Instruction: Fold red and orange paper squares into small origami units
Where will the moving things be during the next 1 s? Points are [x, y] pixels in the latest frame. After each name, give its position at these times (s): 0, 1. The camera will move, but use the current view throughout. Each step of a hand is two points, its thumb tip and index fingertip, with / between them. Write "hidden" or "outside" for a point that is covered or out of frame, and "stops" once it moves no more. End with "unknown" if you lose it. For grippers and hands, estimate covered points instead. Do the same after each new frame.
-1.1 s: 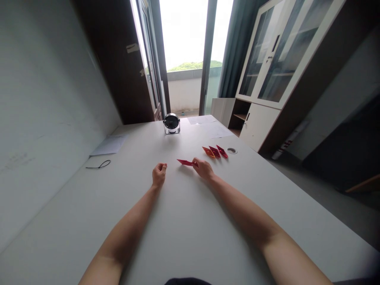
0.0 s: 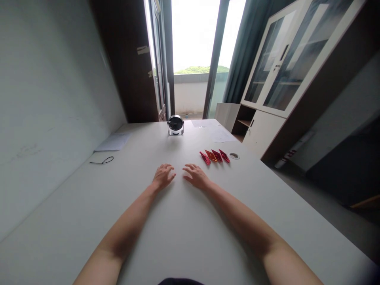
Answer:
left hand: [174, 174]/[174, 170] [179, 181]/[177, 169]

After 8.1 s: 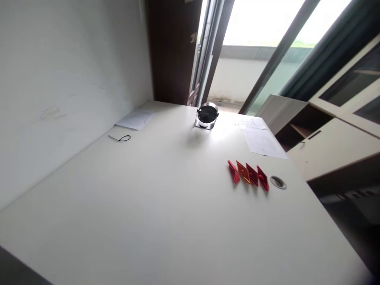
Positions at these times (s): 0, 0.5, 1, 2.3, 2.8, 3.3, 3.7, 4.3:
red origami paper: [234, 173] [234, 173] [234, 173] [234, 173] [234, 173] [234, 173] [233, 169] [216, 178]

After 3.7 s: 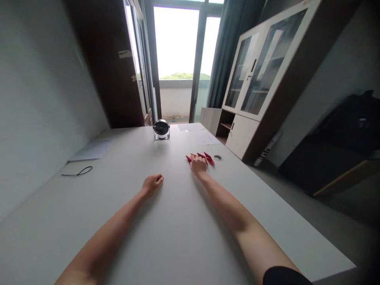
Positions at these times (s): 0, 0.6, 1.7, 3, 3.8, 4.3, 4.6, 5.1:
red origami paper: [189, 159] [180, 169] [168, 183] [164, 176] [166, 174] [164, 173] [164, 168] [164, 168]
left hand: [163, 179]/[162, 183] [164, 182]/[165, 186] [167, 177]/[168, 180] [161, 174]/[163, 175] [165, 177]/[167, 176] [162, 175]/[165, 173] [157, 173]/[161, 173] [158, 174]/[159, 175]
right hand: [193, 162]/[193, 158] [182, 170]/[182, 171] [169, 179]/[168, 179] [167, 178]/[166, 176] [166, 181]/[165, 178] [170, 178]/[170, 180] [178, 169]/[178, 172] [183, 166]/[183, 169]

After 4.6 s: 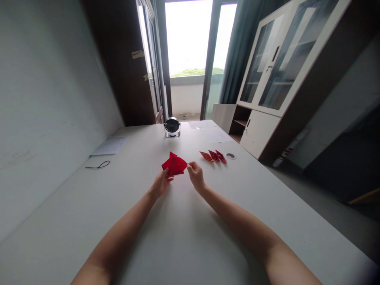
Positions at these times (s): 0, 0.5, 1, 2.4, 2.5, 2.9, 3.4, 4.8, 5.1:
red origami paper: [175, 165] [175, 165] [169, 166] [172, 166] [171, 167] [166, 165] [168, 166] [175, 169] [175, 169]
left hand: [168, 168]/[172, 169] [169, 169]/[170, 171] [165, 168]/[166, 168] [173, 173]/[171, 171] [172, 172]/[170, 171] [166, 170]/[165, 169] [166, 170]/[166, 169] [175, 174]/[177, 170] [175, 173]/[176, 171]
right hand: [189, 165]/[188, 169] [194, 163]/[193, 166] [185, 169]/[185, 171] [178, 176]/[178, 178] [177, 176]/[178, 178] [176, 180]/[173, 180] [179, 174]/[178, 178] [188, 169]/[186, 165] [185, 171]/[184, 169]

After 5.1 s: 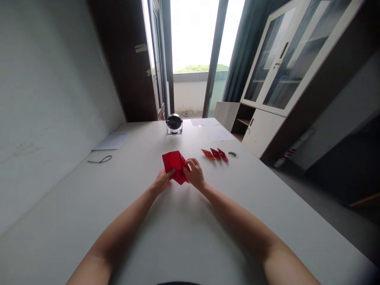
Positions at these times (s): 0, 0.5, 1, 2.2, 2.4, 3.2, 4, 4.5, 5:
red origami paper: [176, 166] [177, 166] [179, 163] [178, 163] [179, 163] [168, 166] [140, 163] stops
left hand: [175, 170]/[177, 168] [176, 173]/[176, 168] [172, 169]/[173, 166] [167, 166]/[165, 164] [165, 165]/[163, 163] [180, 175]/[179, 168] [155, 166]/[157, 163] [178, 174]/[181, 175] [178, 174]/[180, 176]
right hand: [186, 169]/[185, 166] [191, 163]/[189, 162] unknown

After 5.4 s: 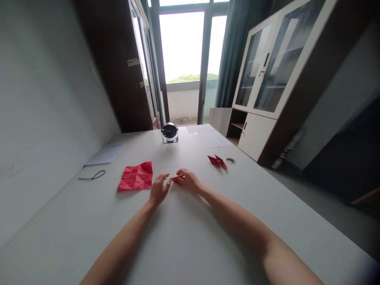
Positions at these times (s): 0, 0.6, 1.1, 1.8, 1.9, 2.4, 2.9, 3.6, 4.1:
orange origami paper: [176, 180] [175, 183] [173, 182] [170, 181] [170, 180] [167, 174] [173, 183] [172, 185] [175, 188]
left hand: [169, 180]/[171, 175] [168, 184]/[169, 185] [166, 182]/[166, 183] [162, 177]/[162, 179] [160, 176]/[161, 178] [151, 173]/[153, 175] [169, 183]/[167, 184] [172, 186]/[171, 184] [174, 190]/[173, 183]
right hand: [177, 177]/[177, 176] [180, 183]/[178, 180] [183, 184]/[180, 184] [180, 179]/[179, 181] [181, 179]/[179, 180] [185, 174]/[183, 175] [183, 179]/[181, 180] [174, 183]/[177, 184] [175, 184]/[177, 186]

